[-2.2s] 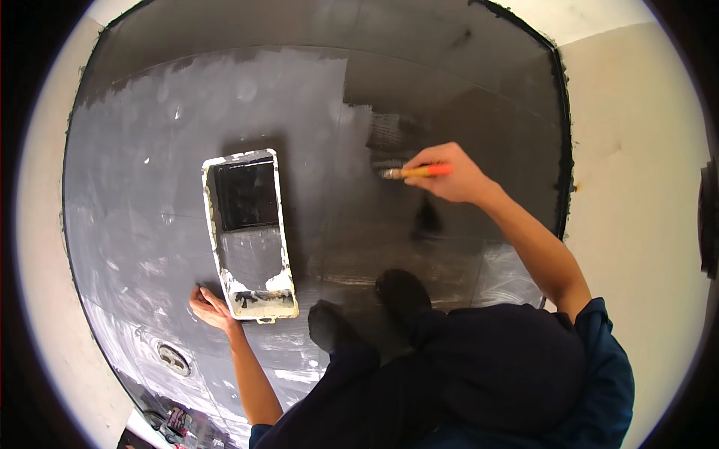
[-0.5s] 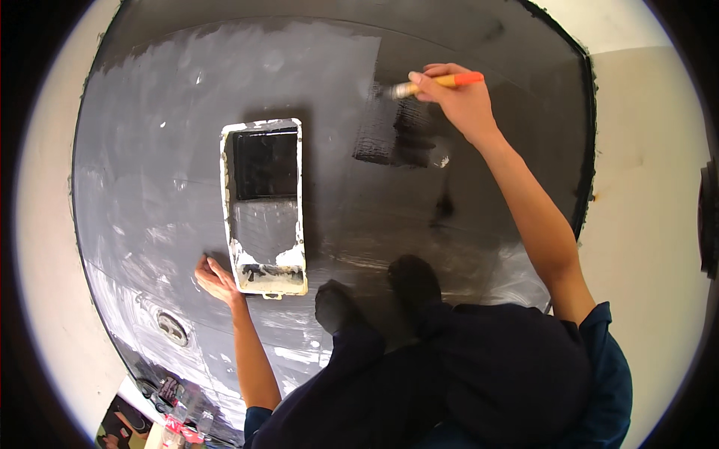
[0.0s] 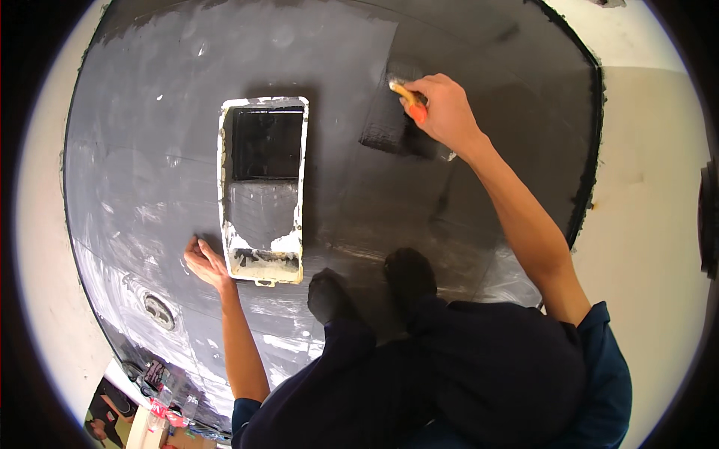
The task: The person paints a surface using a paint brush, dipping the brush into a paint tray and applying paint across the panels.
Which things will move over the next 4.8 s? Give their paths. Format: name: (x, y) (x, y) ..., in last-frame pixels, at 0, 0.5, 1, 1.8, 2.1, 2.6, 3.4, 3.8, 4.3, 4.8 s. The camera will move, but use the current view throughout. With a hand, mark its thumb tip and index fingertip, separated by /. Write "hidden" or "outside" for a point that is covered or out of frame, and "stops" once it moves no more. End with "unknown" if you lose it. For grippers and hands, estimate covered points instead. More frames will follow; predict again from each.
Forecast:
paint brush with yellow and orange handle: (406, 95) (412, 100) (394, 134) (394, 169) (472, 101) (446, 214) (467, 135) (453, 200) (404, 197) (414, 135)
right hand: (405, 102)/(406, 89) (406, 108)/(409, 104) (394, 140)/(396, 132) (393, 175)/(392, 162) (464, 112)/(467, 100) (442, 219)/(444, 206) (467, 136)/(466, 126) (445, 202)/(443, 192) (402, 201)/(398, 189) (412, 137)/(413, 132)

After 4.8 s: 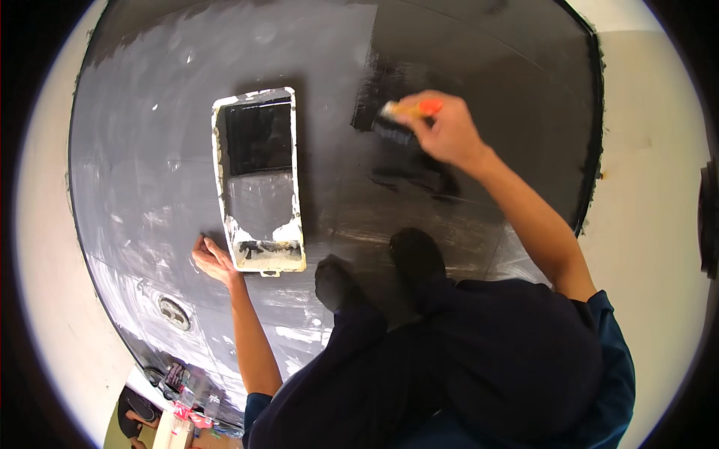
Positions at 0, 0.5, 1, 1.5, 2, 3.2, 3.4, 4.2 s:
paint brush with yellow and orange handle: (404, 111) (376, 204) (390, 89) (387, 80) (373, 140) (400, 117) (301, 94) (280, 98)
right hand: (402, 114)/(403, 109) (374, 214)/(367, 200) (387, 105)/(382, 92) (386, 90)/(381, 82) (371, 147)/(375, 143) (387, 122)/(383, 107) (283, 113)/(284, 98) (266, 108)/(271, 95)

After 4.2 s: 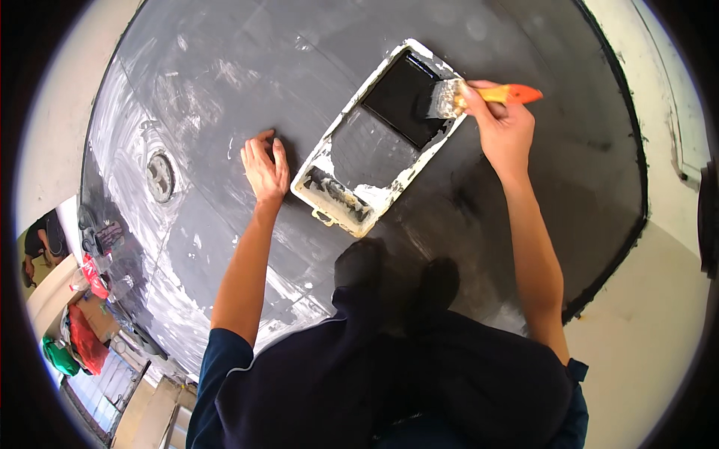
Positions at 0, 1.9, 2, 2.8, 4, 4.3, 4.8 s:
paint brush with yellow and orange handle: (477, 97) (526, 200) (550, 194) (540, 156) (558, 123) (480, 192) (549, 143)
left hand: (277, 139)/(270, 133) (261, 134)/(251, 132) stops
right hand: (463, 92)/(469, 85) (529, 198)/(533, 197) (547, 196)/(552, 195) (542, 162)/(543, 158) (555, 127)/(557, 122) (486, 190)/(487, 182) (550, 136)/(554, 142)

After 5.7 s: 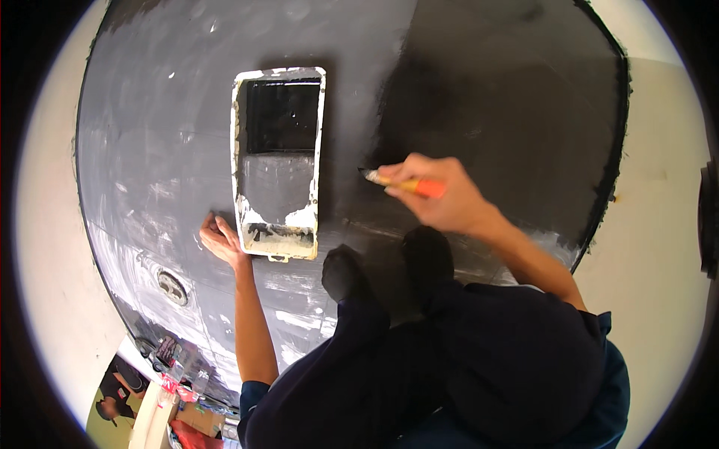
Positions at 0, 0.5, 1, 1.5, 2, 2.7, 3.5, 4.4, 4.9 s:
paint brush with yellow and orange handle: (399, 183) (401, 138) (405, 107) (378, 193) (422, 185) (433, 182) (532, 97) (447, 121) (263, 110)
right hand: (392, 190)/(393, 182) (407, 144)/(396, 134) (409, 107)/(416, 105) (388, 198)/(384, 191) (428, 188)/(421, 178) (439, 181)/(436, 177) (516, 90)/(524, 94) (429, 122)/(451, 113) (245, 125)/(265, 98)

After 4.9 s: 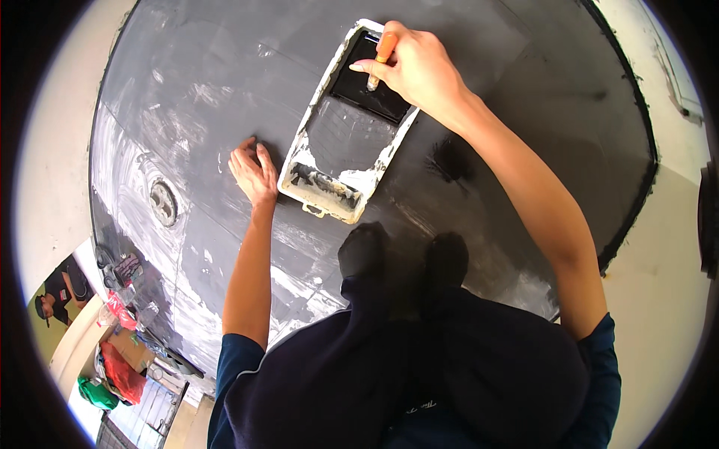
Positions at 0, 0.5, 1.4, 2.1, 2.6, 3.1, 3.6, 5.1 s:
paint brush with yellow and orange handle: (380, 64) (467, 86) (562, 162) (540, 171) (537, 197) (509, 227) (495, 197) (468, 213)
right hand: (356, 67)/(385, 55) (496, 83)/(486, 80) (556, 163)/(559, 157) (536, 175)/(538, 167) (528, 198)/(530, 191) (499, 224)/(503, 216) (493, 197)/(497, 186) (462, 213)/(469, 203)

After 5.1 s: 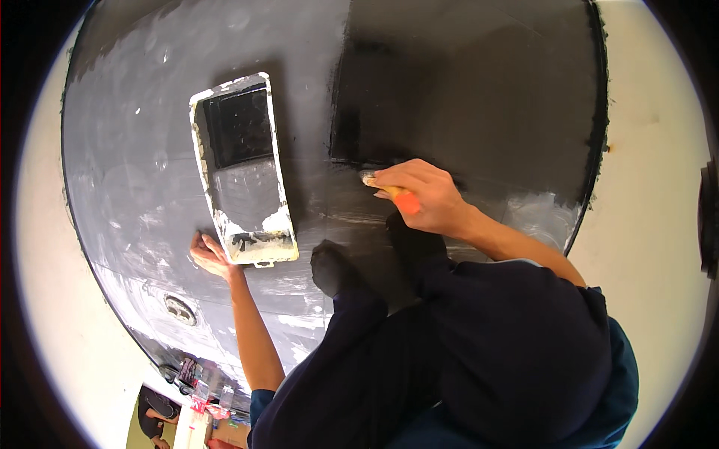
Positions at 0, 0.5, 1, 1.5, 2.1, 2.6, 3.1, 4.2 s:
paint brush with yellow and orange handle: (386, 190) (388, 143) (431, 126) (449, 121) (432, 83) (406, 44) (370, 158) (473, 50)
right hand: (383, 193)/(378, 181) (389, 145)/(387, 138) (420, 132)/(420, 123) (446, 130)/(444, 121) (435, 89)/(431, 81) (397, 46)/(401, 40) (373, 163)/(361, 157) (461, 60)/(460, 48)

